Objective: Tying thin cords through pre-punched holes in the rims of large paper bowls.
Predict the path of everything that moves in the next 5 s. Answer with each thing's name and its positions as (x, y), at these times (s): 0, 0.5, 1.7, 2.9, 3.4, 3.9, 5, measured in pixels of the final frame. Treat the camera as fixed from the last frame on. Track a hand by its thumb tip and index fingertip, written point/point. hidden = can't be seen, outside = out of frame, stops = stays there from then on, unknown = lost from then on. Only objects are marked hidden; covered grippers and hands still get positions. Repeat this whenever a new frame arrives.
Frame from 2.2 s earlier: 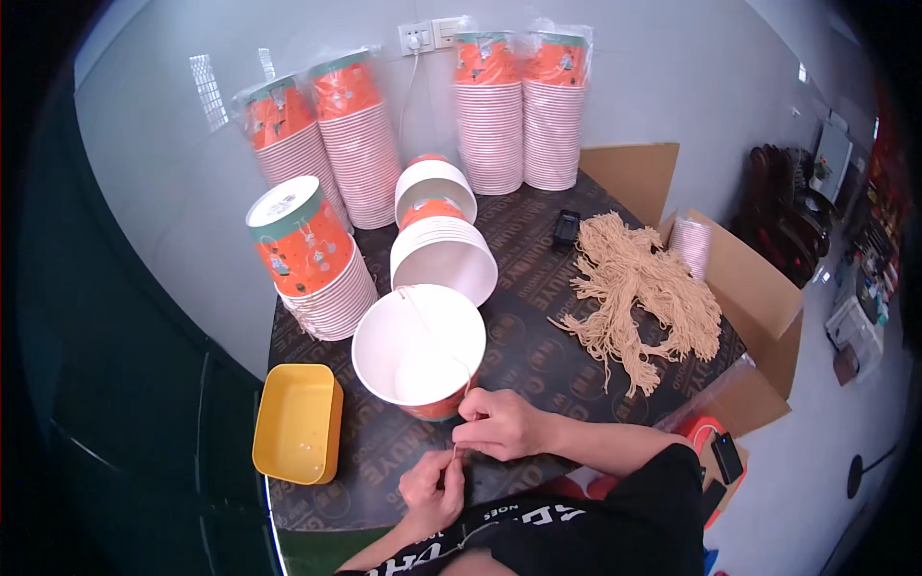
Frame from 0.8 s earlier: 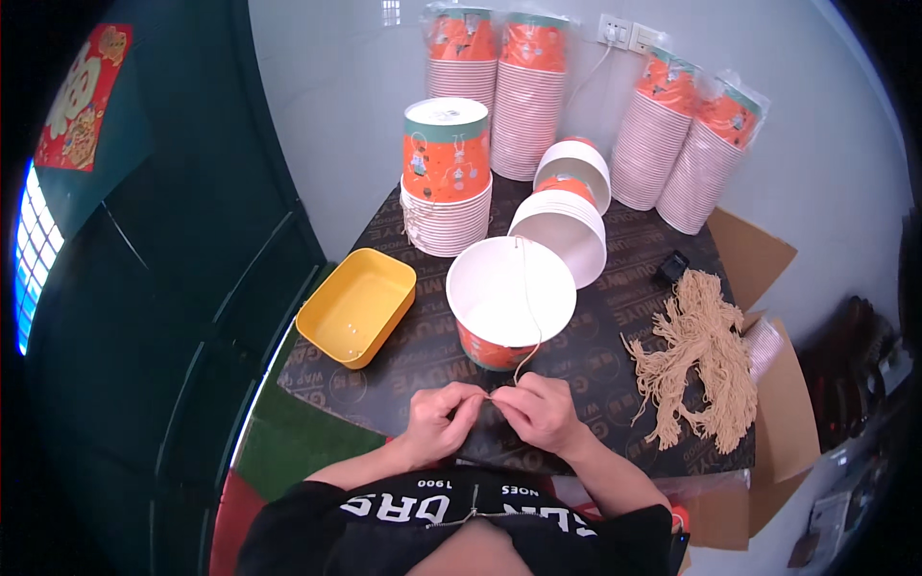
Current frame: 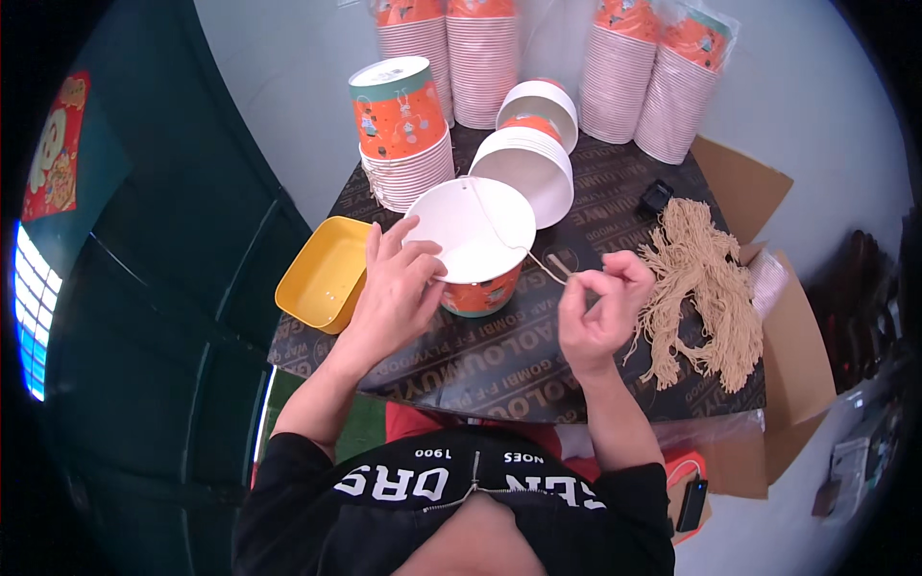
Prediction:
orange paper bowl with white interior: (471, 242) (453, 257) hidden (456, 258) stops
thin tan cord: (519, 249) (500, 256) stops
left hand: (434, 285)/(438, 271) (455, 313)/(447, 304) unknown
right hand: (570, 283)/(577, 279) (520, 317)/(522, 319) (518, 318)/(520, 320) (500, 306)/(510, 310) (498, 310)/(506, 306) stops

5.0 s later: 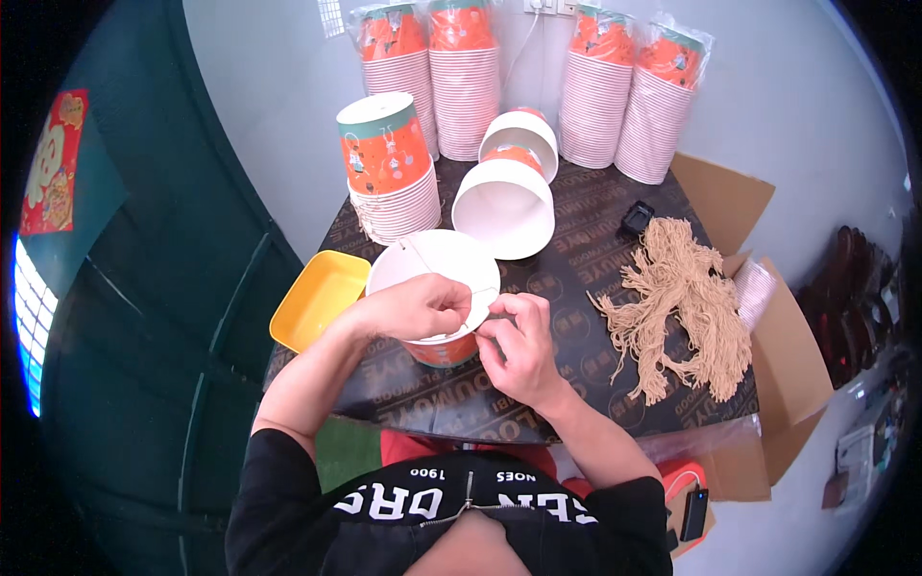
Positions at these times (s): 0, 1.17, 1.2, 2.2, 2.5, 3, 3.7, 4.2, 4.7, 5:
orange paper bowl with white interior: (435, 291) (427, 292) (426, 293) (428, 297) (430, 295) (434, 297) (426, 299) (440, 301) (453, 305) (448, 304)
thin tan cord: (486, 291) (466, 293) (465, 293) (486, 297) (493, 307) (495, 307) (480, 303) (493, 295) stops
left hand: (454, 324)/(459, 329) (446, 314)/(455, 313) (444, 316)/(452, 315) (481, 329)/(467, 328) (489, 323)/(475, 321) (495, 325)/(481, 328) (469, 325)/(475, 325) (471, 339)/(479, 330) (481, 355)/(477, 346) (479, 348)/(474, 344)
right hand: (484, 336)/(487, 331) (475, 338)/(485, 338) (476, 339)/(485, 338) (490, 338)/(489, 337) (494, 336)/(492, 337) (497, 344)/(497, 347) (477, 351)/(483, 349) (487, 339)/(497, 330) stops

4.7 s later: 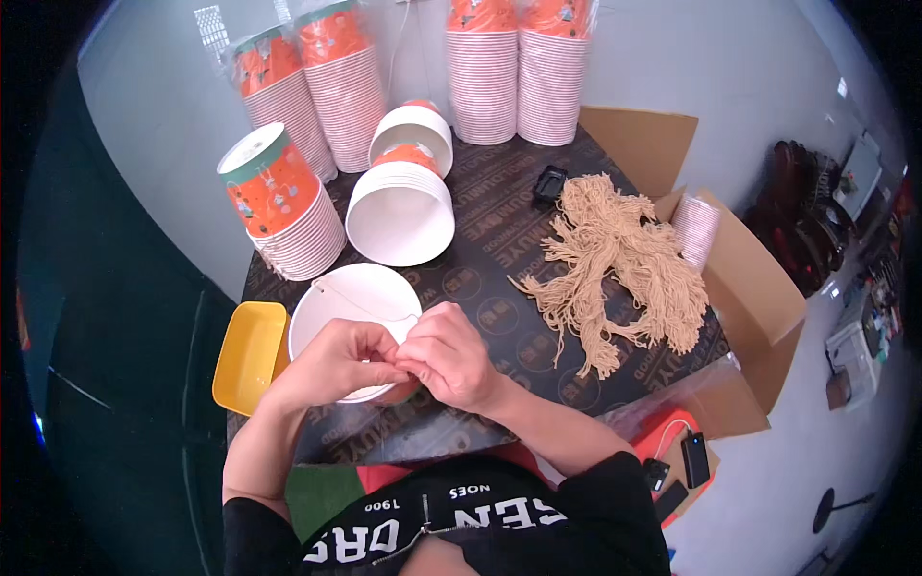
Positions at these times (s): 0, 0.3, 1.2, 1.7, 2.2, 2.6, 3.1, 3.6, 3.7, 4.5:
thin tan cord: (395, 320) (393, 319) (405, 333) (408, 335) (405, 332) (408, 324) (404, 322) (405, 320) (403, 326) (404, 337)
left hand: (403, 377)/(398, 368) (398, 369)/(393, 367) (401, 357)/(399, 352) (403, 351)/(403, 346) (402, 350)/(403, 343) (402, 354)/(406, 345) (398, 347)/(404, 337) (407, 348)/(405, 344) (408, 349)/(403, 339) (406, 359)/(404, 350)
right hand: (398, 364)/(405, 352) (406, 354)/(406, 348) (419, 347)/(411, 333) (416, 345)/(418, 342) (422, 347)/(416, 336) (425, 340)/(416, 320) (420, 347)/(411, 323) (417, 351)/(409, 322) (421, 342)/(413, 323) (418, 342)/(417, 340)

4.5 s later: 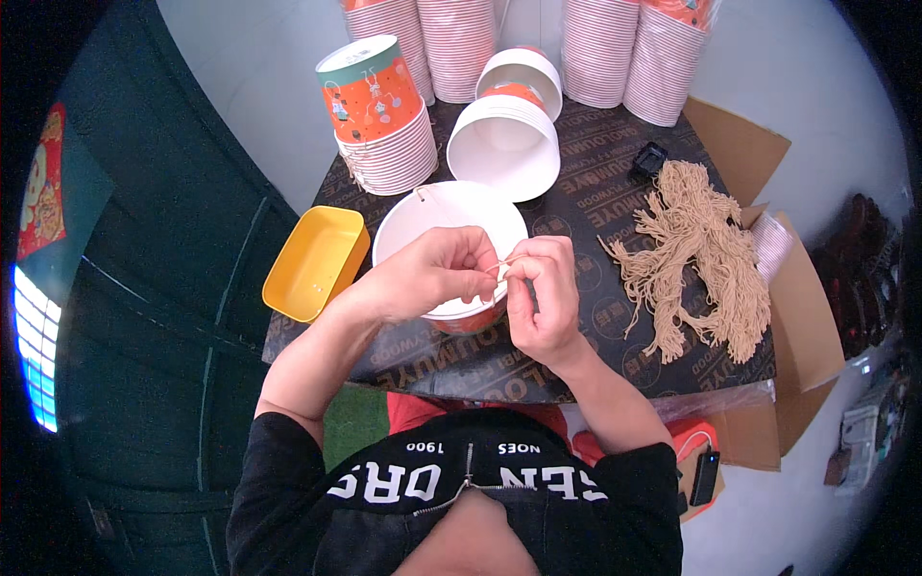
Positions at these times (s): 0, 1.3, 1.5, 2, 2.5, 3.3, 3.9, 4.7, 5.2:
thin tan cord: (497, 266) (488, 266) (488, 264) (477, 251) (479, 249) (475, 274) (481, 273) (484, 261) (479, 242)
left hand: (493, 290)/(493, 280) (481, 290)/(482, 277) (472, 287)/(474, 272) (473, 288)/(468, 276) (473, 286)/(470, 277) (464, 267)/(459, 268) (468, 279)/(467, 273) (461, 273)/(453, 272) (456, 267)/(447, 264)
right hand: (508, 276)/(511, 273) (500, 277)/(502, 267) (497, 278)/(501, 273) (493, 280)/(488, 262) (495, 283)/(496, 278) (485, 304)/(493, 302) (496, 292)/(499, 284) (492, 299)/(503, 286) (488, 296)/(494, 289)

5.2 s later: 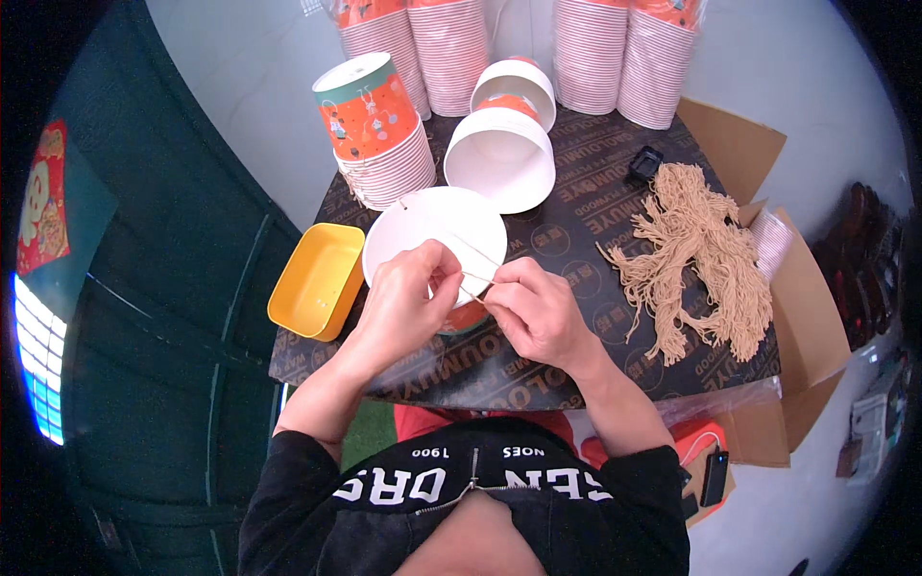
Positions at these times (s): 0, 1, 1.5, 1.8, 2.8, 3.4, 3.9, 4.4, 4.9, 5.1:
orange paper bowl with white interior: (436, 256) (440, 259) (439, 259) (437, 259) (441, 258) (441, 259) (456, 269) (264, 165) (295, 67) (332, 65)
thin tan cord: (477, 253) (470, 254) (467, 254) (465, 253) (483, 243) (484, 248) (480, 260) (396, 119) (348, 42) (383, 58)
left hand: (455, 279)/(446, 276) (465, 314)/(464, 309) (462, 307)/(462, 300) (460, 305)/(462, 294) (454, 316)/(456, 313) (437, 316)/(435, 311) (392, 275)/(384, 307) (253, 172)/(249, 173) (334, 63)/(329, 65) (368, 73)/(362, 73)
right hand: (488, 306)/(493, 299) (486, 300)/(488, 297) (483, 307)/(483, 300) (485, 308)/(484, 304) (486, 299)/(497, 293) (500, 284)/(507, 283) (540, 266)/(530, 250) (557, 261)/(546, 255) (512, 313)/(506, 311) (516, 308)/(508, 307)

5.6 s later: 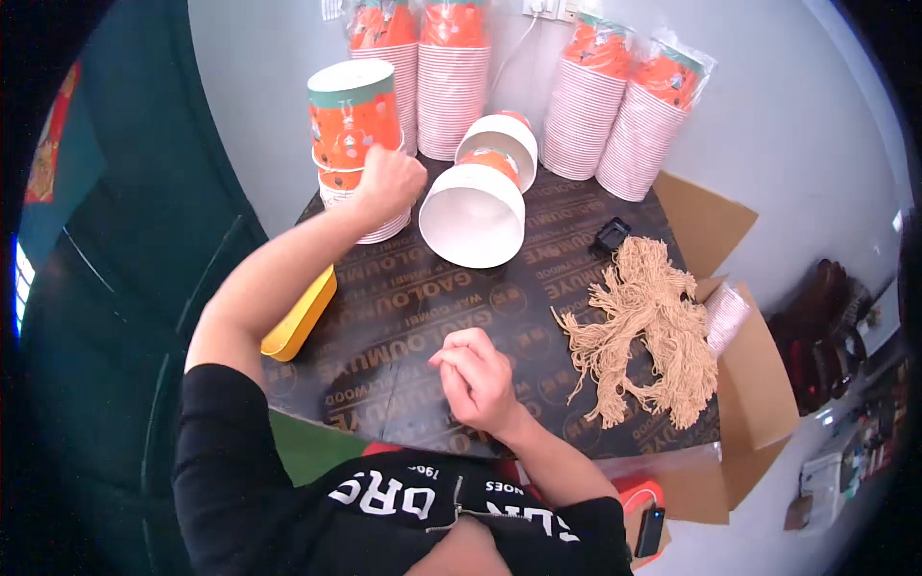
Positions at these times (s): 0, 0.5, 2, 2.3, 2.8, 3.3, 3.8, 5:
orange paper bowl with white interior: (471, 222) (479, 220) (455, 261) (408, 291) (412, 272) (452, 263) (450, 262) (415, 242)
thin tan cord: hidden hidden hidden hidden hidden (582, 379) (578, 370) (510, 310)
left hand: (408, 178)/(401, 180) (436, 227)/(425, 222) (412, 201)/(410, 197) (445, 305)/(426, 293) (444, 327)/(435, 313) (427, 311)/(432, 288) (436, 298)/(428, 281) (466, 309)/(461, 301)
right hand: (446, 363)/(440, 361) (519, 272)/(525, 265) (524, 265)/(522, 288) (495, 278)/(488, 311) (610, 359)/(612, 357) (597, 374)/(591, 366) (588, 371)/(593, 365) (506, 317)/(509, 316)

